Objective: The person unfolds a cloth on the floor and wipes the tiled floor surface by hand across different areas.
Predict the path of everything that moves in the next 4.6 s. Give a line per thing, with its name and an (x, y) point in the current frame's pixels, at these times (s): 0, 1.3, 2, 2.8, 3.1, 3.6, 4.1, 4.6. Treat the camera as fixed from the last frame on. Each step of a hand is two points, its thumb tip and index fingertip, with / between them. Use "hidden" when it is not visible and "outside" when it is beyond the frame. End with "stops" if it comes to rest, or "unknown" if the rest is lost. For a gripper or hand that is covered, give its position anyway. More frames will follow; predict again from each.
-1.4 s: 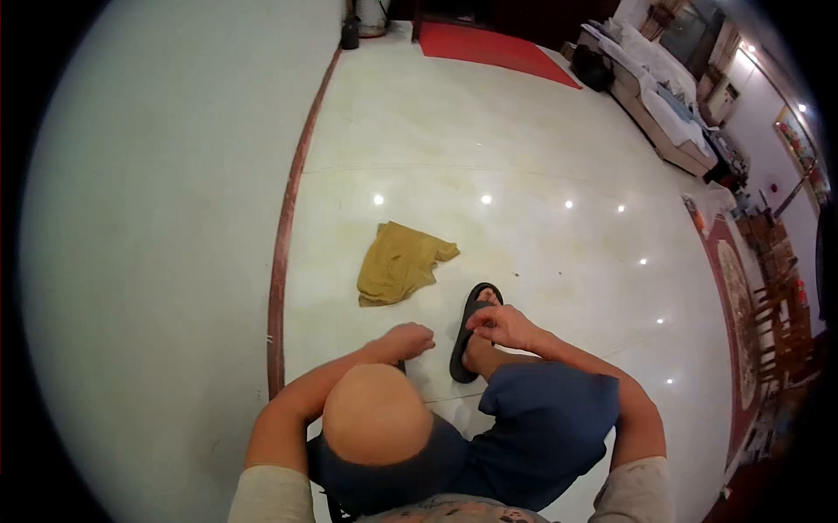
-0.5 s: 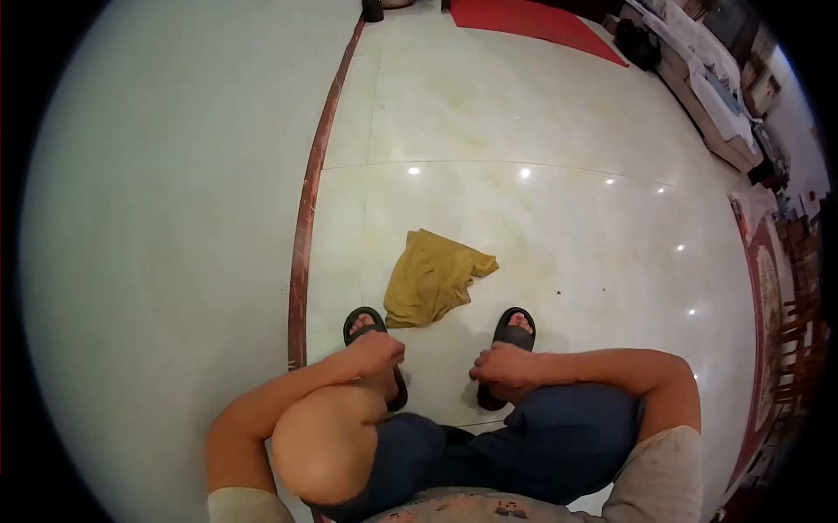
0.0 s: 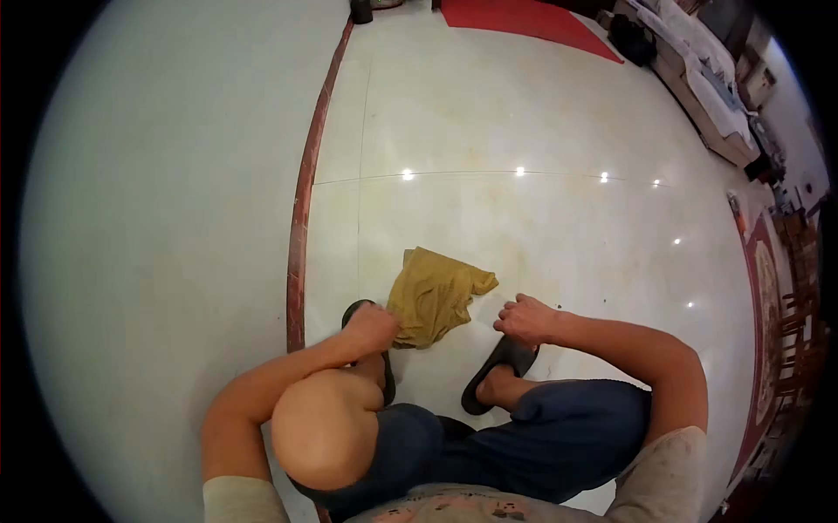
mustard yellow cloth: (433, 294) (434, 286) (344, 258) (444, 222) (425, 234) (391, 210) stops
left hand: (390, 336)/(385, 332) (405, 321)/(426, 301) (341, 286)/(326, 265) (438, 253)/(446, 234) (403, 257)/(411, 237) (372, 287)/(372, 283) (384, 278)/(380, 274) (402, 287)/(401, 287)
right hand: (517, 339)/(511, 332) (438, 323)/(438, 296) (354, 293)/(345, 274) (450, 265)/(457, 243) (427, 265)/(426, 241) (413, 288)/(410, 276) (421, 279)/(421, 275) (420, 276)/(421, 269)

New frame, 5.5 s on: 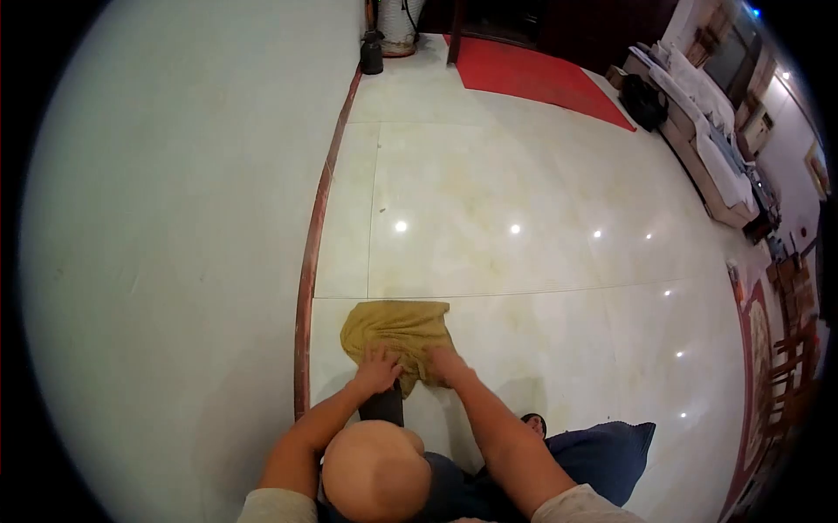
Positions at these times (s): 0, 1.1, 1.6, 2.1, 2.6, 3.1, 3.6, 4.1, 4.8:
mustard yellow cloth: (398, 336) (392, 293) (427, 330) (346, 303) (346, 303) (345, 303) (411, 271) (398, 252) (444, 241)
left hand: (398, 370)/(397, 352) (391, 310)/(386, 289) (406, 362)/(415, 341) (376, 361)/(370, 345) (353, 335)/(342, 313) (369, 318)/(340, 299) (432, 294)/(430, 277) (396, 261)/(392, 243) (450, 257)/(452, 245)
right hand: (430, 366)/(426, 352) (412, 312)/(411, 285) (438, 375)/(442, 347) (462, 352)/(462, 339) (416, 342)/(413, 329) (394, 323)/(392, 306) (437, 308)/(440, 286) (415, 286)/(408, 263) (459, 284)/(467, 261)

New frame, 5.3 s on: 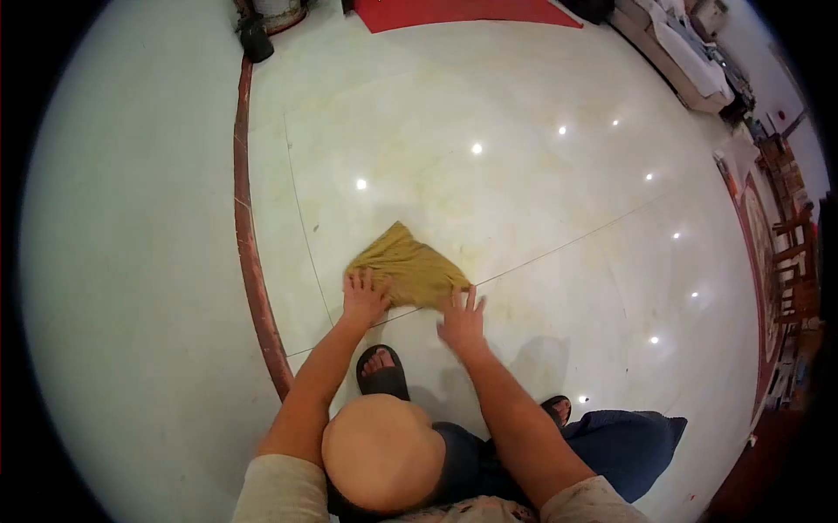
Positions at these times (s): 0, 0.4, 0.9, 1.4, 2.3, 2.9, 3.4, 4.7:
mustard yellow cloth: (406, 271) (390, 257) (390, 257) (390, 257) (339, 216) (360, 181) (419, 206) (427, 177)
left hand: (388, 300)/(387, 277) (456, 377)/(454, 360) (377, 316)/(369, 304) (387, 281)/(381, 265) (346, 232)/(343, 215) (377, 201)/(372, 180) (388, 233)/(389, 221) (403, 213)/(413, 200)
right hand: (442, 321)/(444, 291) (495, 330)/(498, 318) (451, 325)/(449, 317) (425, 299)/(423, 280) (381, 266)/(376, 244) (393, 232)/(393, 204) (409, 257)/(419, 235) (437, 220)/(443, 198)

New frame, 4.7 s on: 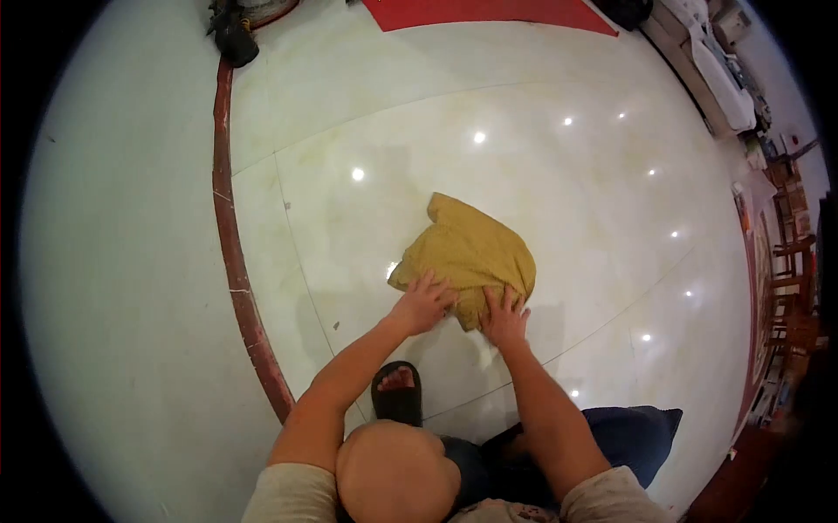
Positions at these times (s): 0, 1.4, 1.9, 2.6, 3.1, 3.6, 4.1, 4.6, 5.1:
mustard yellow cloth: (467, 258) (425, 260) (425, 260) (425, 260) (425, 260) (425, 260) (425, 260) (431, 259) (392, 233)
left hand: (443, 313)/(454, 295) (401, 371)/(400, 365) (381, 375)/(376, 364) (414, 370)/(405, 365) (401, 345)/(396, 341) (418, 328)/(412, 323) (418, 263)/(411, 257) (406, 266)/(425, 250) (376, 237)/(363, 218)
right hand: (480, 315)/(487, 288) (435, 354)/(435, 344) (389, 362)/(385, 347) outside/(218, 510) unknown

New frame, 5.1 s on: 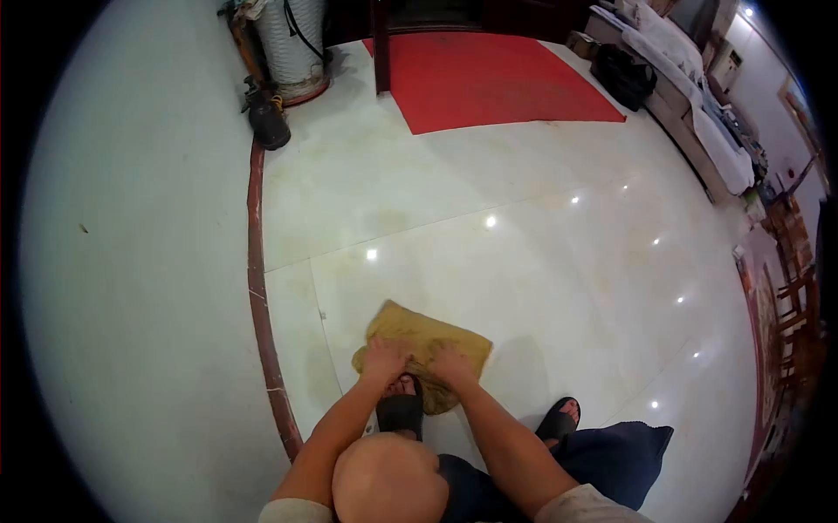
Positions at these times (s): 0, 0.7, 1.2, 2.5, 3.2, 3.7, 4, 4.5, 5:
mustard yellow cloth: (423, 352) (349, 349) (341, 297) (385, 283) (385, 283) (385, 283) (385, 283) (385, 283) (380, 278)
left hand: (409, 355)/(396, 335) (345, 372)/(323, 353) (331, 307)/(314, 292) (411, 379)/(408, 377) (390, 340)/(384, 349) (418, 348)/(414, 352) (410, 317)/(408, 321) (352, 296)/(349, 298) (369, 298)/(363, 286)
right hand: (428, 363)/(433, 350) (358, 365)/(342, 348) (361, 315)/(346, 296) (435, 364)/(427, 353) (438, 339)/(434, 333) (442, 328)/(442, 329) (447, 321)/(448, 322) (446, 305)/(449, 308) (401, 292)/(406, 286)

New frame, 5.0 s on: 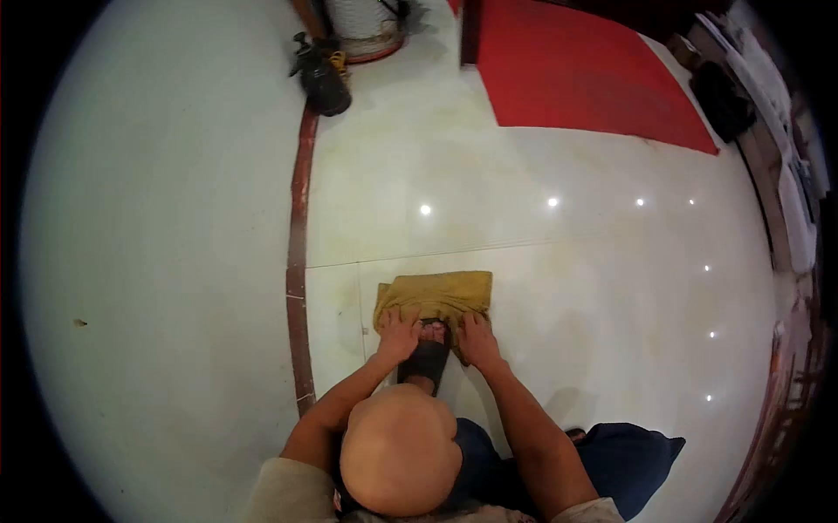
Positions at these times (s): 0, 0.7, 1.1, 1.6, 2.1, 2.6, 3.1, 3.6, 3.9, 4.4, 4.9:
mustard yellow cloth: (436, 302) (356, 271) (436, 222) (500, 291) (470, 269) (473, 248) stops
left hand: (421, 326)/(416, 308) (347, 287)/(328, 273) (431, 249)/(425, 226) (473, 324)/(493, 307) (450, 295)/(451, 266) (442, 233)/(441, 209) (438, 311)/(439, 297) (455, 333)/(448, 340) (439, 351)/(430, 361) (438, 278)/(426, 276) (457, 244)/(445, 249)
right hand: (457, 331)/(463, 321) (384, 311)/(376, 290) (462, 276)/(464, 251) (481, 350)/(505, 331) (473, 312)/(484, 289) (508, 288)/(516, 269) (472, 314)/(470, 305) (498, 297)/(497, 295) (496, 301)/(503, 300) (486, 301)/(496, 296) (490, 287)/(494, 290)

